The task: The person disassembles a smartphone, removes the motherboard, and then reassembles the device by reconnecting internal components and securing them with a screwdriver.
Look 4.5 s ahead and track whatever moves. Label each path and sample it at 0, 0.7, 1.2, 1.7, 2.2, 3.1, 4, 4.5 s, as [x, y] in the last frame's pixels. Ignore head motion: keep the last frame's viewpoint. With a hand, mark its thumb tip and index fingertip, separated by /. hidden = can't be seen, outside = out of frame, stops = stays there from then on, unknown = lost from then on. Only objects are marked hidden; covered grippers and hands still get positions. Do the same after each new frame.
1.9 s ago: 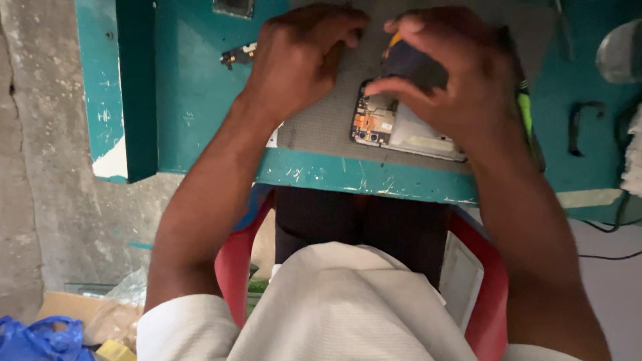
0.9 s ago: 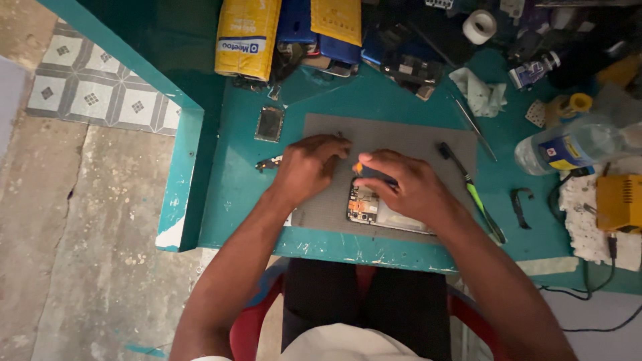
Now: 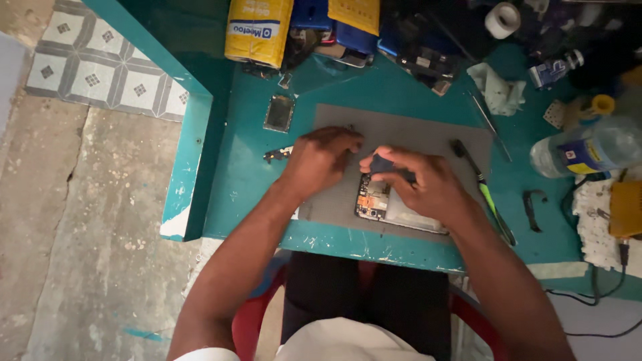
opened smartphone chassis: [402, 205] [402, 205] [402, 205] [402, 205] [402, 205] [397, 186] [387, 165] [374, 181]
dark blue and orange screwdriver: [382, 165] [375, 149] [375, 153] [393, 136] [410, 121] [392, 122] [377, 132] [367, 139]
left hand: [343, 153]/[360, 140] [339, 148]/[356, 135] [340, 147]/[357, 135] [342, 152]/[349, 135] [341, 153]/[361, 145] [343, 207]/[363, 163] [345, 171]/[354, 150] [338, 186]/[350, 170]
right hand: [369, 176]/[370, 143] [376, 156]/[382, 126] [375, 159]/[383, 132] [355, 166]/[340, 123] [402, 130]/[416, 112] [393, 141]/[405, 133] [410, 155]/[407, 145] [401, 173]/[398, 168]

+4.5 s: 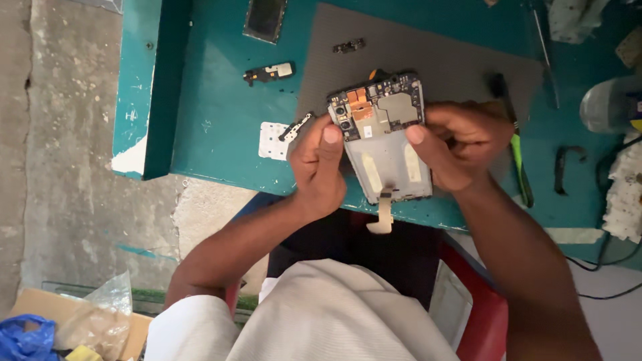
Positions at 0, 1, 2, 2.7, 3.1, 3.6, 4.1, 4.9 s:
opened smartphone chassis: [382, 137] [376, 137] [380, 134] [368, 148] [370, 148] [369, 148] [375, 148] [365, 126]
left hand: [331, 133]/[350, 112] [335, 135]/[356, 116] [344, 128]/[361, 105] [339, 122]/[355, 100] [339, 125]/[357, 104] [339, 125]/[357, 103] [342, 124]/[362, 104] [340, 122]/[355, 97]
right hand: [416, 126]/[413, 118] [415, 125]/[410, 121] [414, 97]/[413, 95] [393, 117]/[389, 117] [396, 117]/[396, 126] [395, 116]/[396, 128] [396, 117]/[397, 125] [400, 102]/[397, 101]

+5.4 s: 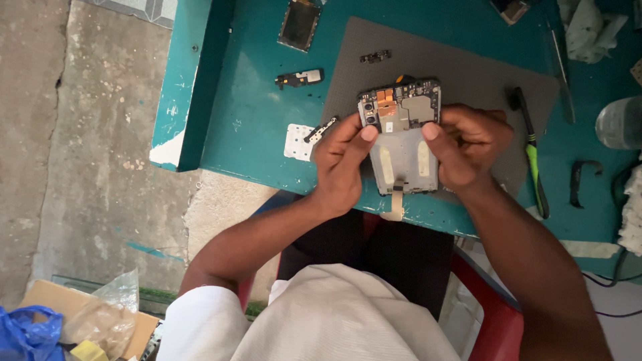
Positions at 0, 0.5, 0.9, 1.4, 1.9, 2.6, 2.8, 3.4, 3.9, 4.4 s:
opened smartphone chassis: [401, 136] [405, 135] [404, 132] [408, 135] [417, 139] [416, 157] [416, 159] [426, 165] [427, 169] [425, 176]
left hand: [369, 131]/[387, 114] [371, 133]/[390, 114] [370, 135]/[387, 114] [359, 136]/[384, 114] [356, 138]/[374, 131] [354, 125]/[379, 148] [354, 129]/[383, 147] [369, 132]/[391, 125] [402, 196]/[400, 104] [385, 194]/[406, 116]
right hand: [428, 120]/[421, 115] [430, 120]/[425, 106] [430, 115]/[426, 108] [434, 117]/[430, 111] [428, 111]/[422, 117] [411, 132]/[399, 133] [410, 133]/[399, 134] [411, 140]/[402, 136] [410, 141]/[406, 139] [407, 147]/[400, 141]

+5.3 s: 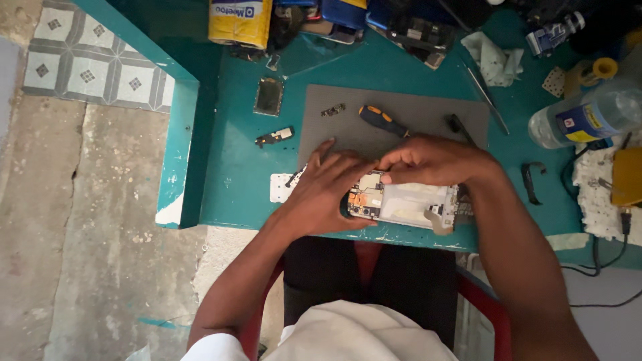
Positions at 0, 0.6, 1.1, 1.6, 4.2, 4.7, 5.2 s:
opened smartphone chassis: [402, 200] [400, 214] [348, 122] [389, 164] [388, 178] [391, 179] [384, 180]
left hand: [369, 227]/[374, 163] [367, 231]/[377, 179] [343, 169]/[305, 122] [361, 200]/[348, 144] [365, 214]/[350, 150] [360, 214]/[348, 157] [351, 178]/[334, 147]
right hand: [384, 183]/[384, 183] [424, 112]/[426, 129] [398, 138]/[414, 114] unknown

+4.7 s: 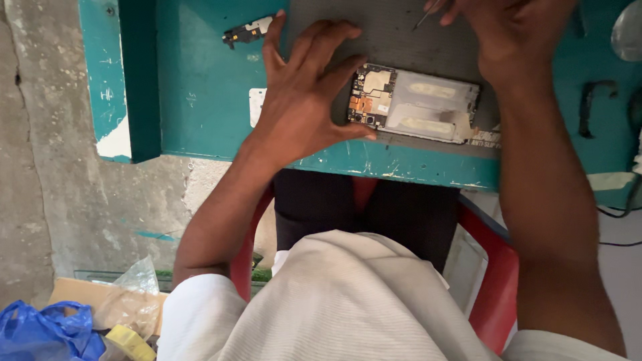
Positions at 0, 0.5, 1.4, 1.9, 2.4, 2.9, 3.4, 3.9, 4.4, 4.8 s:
opened smartphone chassis: [413, 103] [405, 105] [405, 105] [405, 105] [405, 105] [405, 105] [405, 105] [405, 105] [405, 105] [436, 106]
small narrow circuit board: outside outside outside outside outside outside [472, 98] [472, 151] [497, 132] [465, 135]
left hand: [364, 144]/[357, 66] [359, 99]/[339, 49] [222, 32]/[232, 25] [254, 47]/[252, 28] [302, 17]/outside [327, 6]/outside [490, 80]/[503, 69] [507, 128]/[506, 109] [496, 112]/[485, 98] [445, 130]/[463, 111]

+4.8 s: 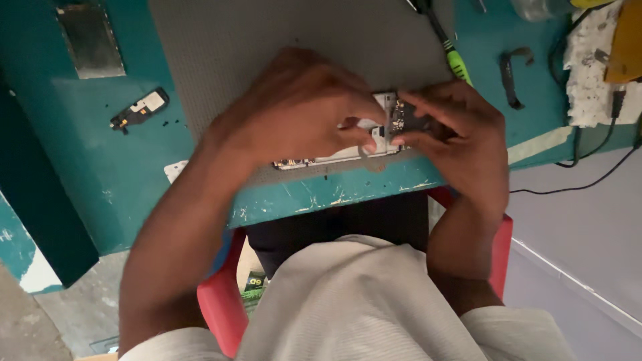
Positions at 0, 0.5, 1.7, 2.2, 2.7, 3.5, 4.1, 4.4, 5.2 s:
opened smartphone chassis: [348, 132] [342, 133] [334, 136] [335, 137] stops
small narrow circuit board: [399, 118] [396, 116] [396, 120] [396, 118] [396, 115] [395, 116] [401, 118] [399, 122] [421, 116]
left hand: [367, 147]/[379, 123] [350, 141]/[363, 97] [351, 135]/[359, 98] [348, 136]/[352, 103] [347, 135]/[353, 102] [347, 140]/[356, 104] stops
right hand: [394, 142]/[406, 92] [392, 146]/[399, 89] [393, 139]/[402, 103] [394, 140]/[405, 97] [395, 139]/[406, 90] [393, 139]/[404, 100] [397, 136]/[416, 103] [411, 127]/[428, 100] [437, 123]/[445, 118]

